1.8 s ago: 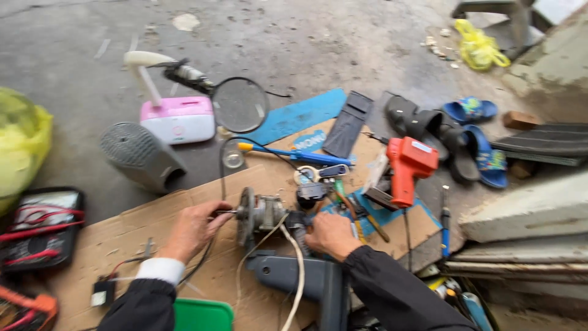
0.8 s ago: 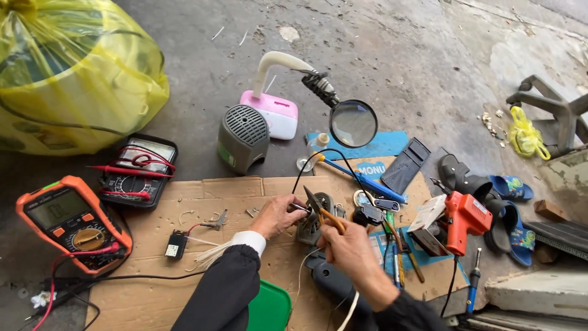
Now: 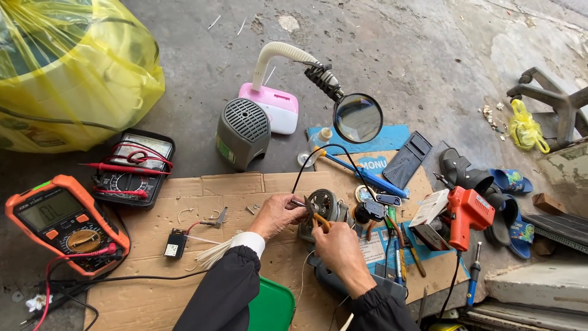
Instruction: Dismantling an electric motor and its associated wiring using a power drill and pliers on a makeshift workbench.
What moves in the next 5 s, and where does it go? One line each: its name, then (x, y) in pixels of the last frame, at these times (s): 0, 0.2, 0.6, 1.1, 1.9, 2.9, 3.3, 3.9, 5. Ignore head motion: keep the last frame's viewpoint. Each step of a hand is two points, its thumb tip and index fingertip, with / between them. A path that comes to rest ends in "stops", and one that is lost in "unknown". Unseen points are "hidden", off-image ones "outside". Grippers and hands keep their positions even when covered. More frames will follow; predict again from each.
orange-handled pliers: (318, 218) (331, 208) (319, 218) (331, 209) (327, 216) (321, 220) (330, 217) (329, 217) (324, 222)
right hand: (319, 223)/(317, 234) (323, 220)/(320, 221) (321, 227)/(320, 238) (325, 221)/(322, 226) (321, 224)/(321, 254) (321, 230)/(321, 255) (327, 229)/(330, 263) (323, 225)/(326, 250) (318, 230)/(323, 261)

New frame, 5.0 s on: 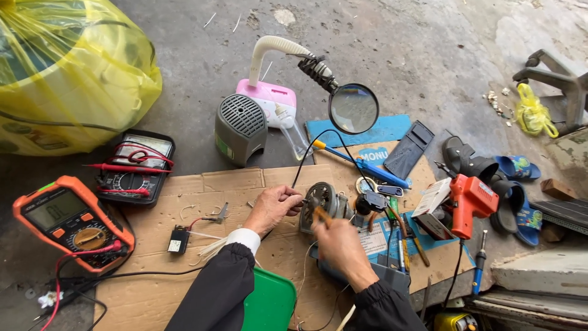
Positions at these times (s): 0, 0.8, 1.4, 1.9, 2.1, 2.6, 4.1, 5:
orange-handled pliers: (322, 214) (487, 245) (431, 249) (420, 255) stops
cream-sleeved motor wire bundle: (347, 317) (347, 317) (347, 317) (347, 317) (347, 317) (347, 317) outside outside
thin black and grey wire pair: (305, 265) (305, 265) (305, 265) (305, 265) (305, 265) (305, 265) (305, 265) (367, 302)
left hand: (301, 198)/(299, 201) (304, 195)/(298, 207) (307, 185)/(295, 219) (311, 207)/(306, 190) (316, 198)/(310, 206) (305, 195)/(302, 201) (367, 307)/(358, 316) outside
right hand: (316, 223)/(322, 253) (491, 270)/(492, 296) (432, 259)/(430, 276) (429, 292)/(440, 284) (430, 305)/(440, 295) outside/(434, 327) outside (455, 317)/(440, 313)

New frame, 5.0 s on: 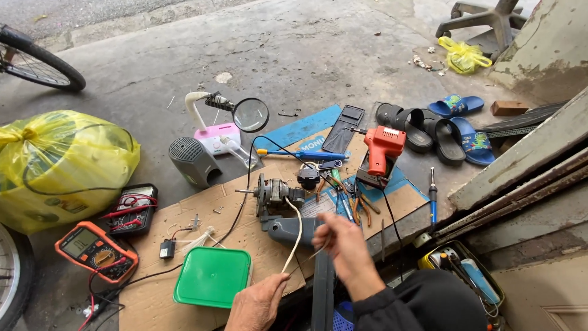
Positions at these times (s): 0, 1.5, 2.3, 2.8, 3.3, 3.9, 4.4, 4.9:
cream-sleeved motor wire bundle: (296, 246) (280, 256) (287, 253) (288, 252) (285, 248) (269, 242) (293, 232) (292, 212)
thin black and grey wire pair: (318, 251) (308, 281) (307, 277) (303, 272) (294, 235) (284, 236) (285, 250) (285, 267)
left hand: (285, 286)/(287, 276) (268, 293)/(274, 297) (276, 293)/(283, 289) (275, 284)/(283, 287) (269, 286)/(273, 279) (241, 278)/(239, 263) (255, 262)/(255, 261) (256, 245)/(261, 239)
right hand: (325, 215)/(316, 218) (288, 308)/(282, 317) (291, 306)/(285, 314) (286, 308)/(281, 320) (287, 275)/(295, 289) (285, 209)/(287, 219) (251, 250)/(246, 243) (262, 239)/(254, 228)

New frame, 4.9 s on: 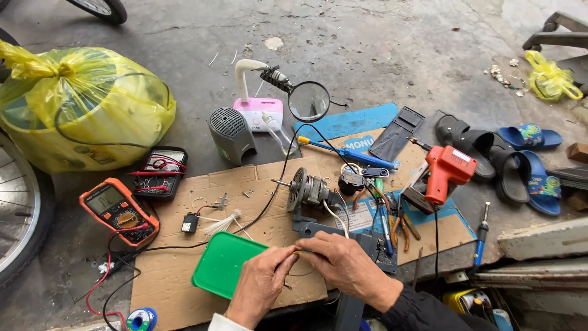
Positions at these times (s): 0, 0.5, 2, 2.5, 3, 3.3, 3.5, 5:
cream-sleeved motor wire bundle: (340, 230) (306, 232) (297, 249) (304, 243) (347, 251) (358, 251) (357, 245) (338, 212)
thin black and grey wire pair: (308, 272) (286, 288) hidden (288, 275) hidden hidden hidden hidden
left hand: (295, 258)/(300, 250) (301, 240)/(302, 231) (283, 242)/(290, 244) (281, 244)/(282, 244) (294, 265)/(297, 263) (299, 265)/(301, 260) (301, 257)/(301, 251) (293, 239)/(295, 234)
right hand: (306, 256)/(297, 240) (315, 244)/(305, 236) (298, 253)/(298, 259) (301, 257)/(299, 236) (302, 261)/(297, 269) (318, 254)/(311, 256) (317, 243)/(311, 243) (304, 205)/(314, 213)

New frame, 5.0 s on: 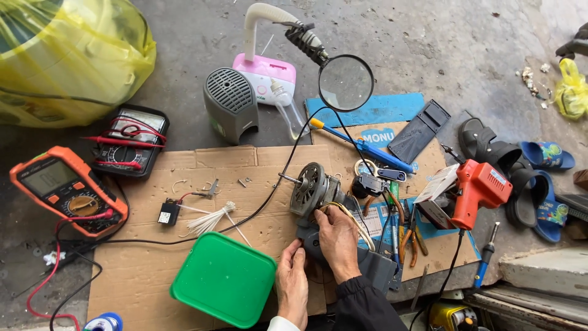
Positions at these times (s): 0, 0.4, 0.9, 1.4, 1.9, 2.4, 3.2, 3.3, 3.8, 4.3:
green-lidded plastic box: (224, 279) (224, 279) (224, 279) (224, 279) (211, 282) (197, 283) stops
left hand: (299, 251)/(299, 241) (301, 253)/(299, 241) (302, 251)/(304, 241) (302, 250)/(306, 242) (285, 253)/(288, 245) (298, 248)/(303, 243) (303, 242)/(309, 247) (301, 243)/(307, 250) (285, 248)/(291, 244) (295, 250)/(298, 247)
right hand: (318, 213)/(331, 227) (312, 213)/(321, 227) (318, 218)/(326, 231) (319, 220)/(325, 230) (315, 223)/(318, 230) (309, 222)/(321, 227) (308, 222)/(308, 231) (307, 219)/(305, 226) (306, 225)/(305, 228) (305, 227)/(313, 240)

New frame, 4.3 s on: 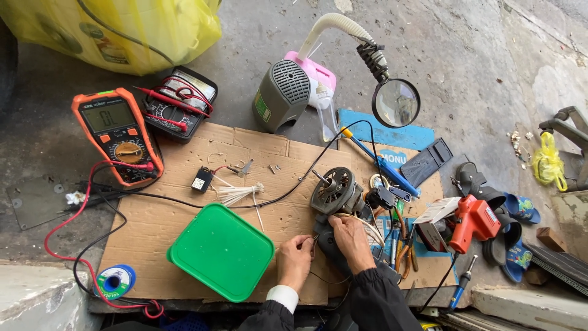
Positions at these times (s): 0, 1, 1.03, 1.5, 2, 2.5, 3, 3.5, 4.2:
cream-sleeved motor wire bundle: (374, 233) (314, 263) (315, 264) (331, 271) (319, 293) (320, 294) (336, 317) (316, 258) (327, 298)
thin black and grey wire pair: hidden (357, 262) (357, 262) (357, 262) (357, 262) (357, 262) (357, 262) (357, 262) (338, 261)
left hand: (311, 240)/(312, 239) (280, 274)/(273, 276) (279, 277)/(271, 280) (276, 310)/(268, 303) (321, 244)/(310, 228) (314, 243)/(311, 230) (302, 240)/(307, 233) (275, 267)/(285, 254) (341, 287)/(333, 283)
right hand: (333, 220)/(339, 232) (339, 227)/(341, 228) (340, 229)/(340, 224) (291, 275)/(292, 286) (288, 295)/(288, 308) (281, 321)/(284, 328) (323, 327)/outside (348, 288)/(341, 297) (335, 306)/(324, 294)

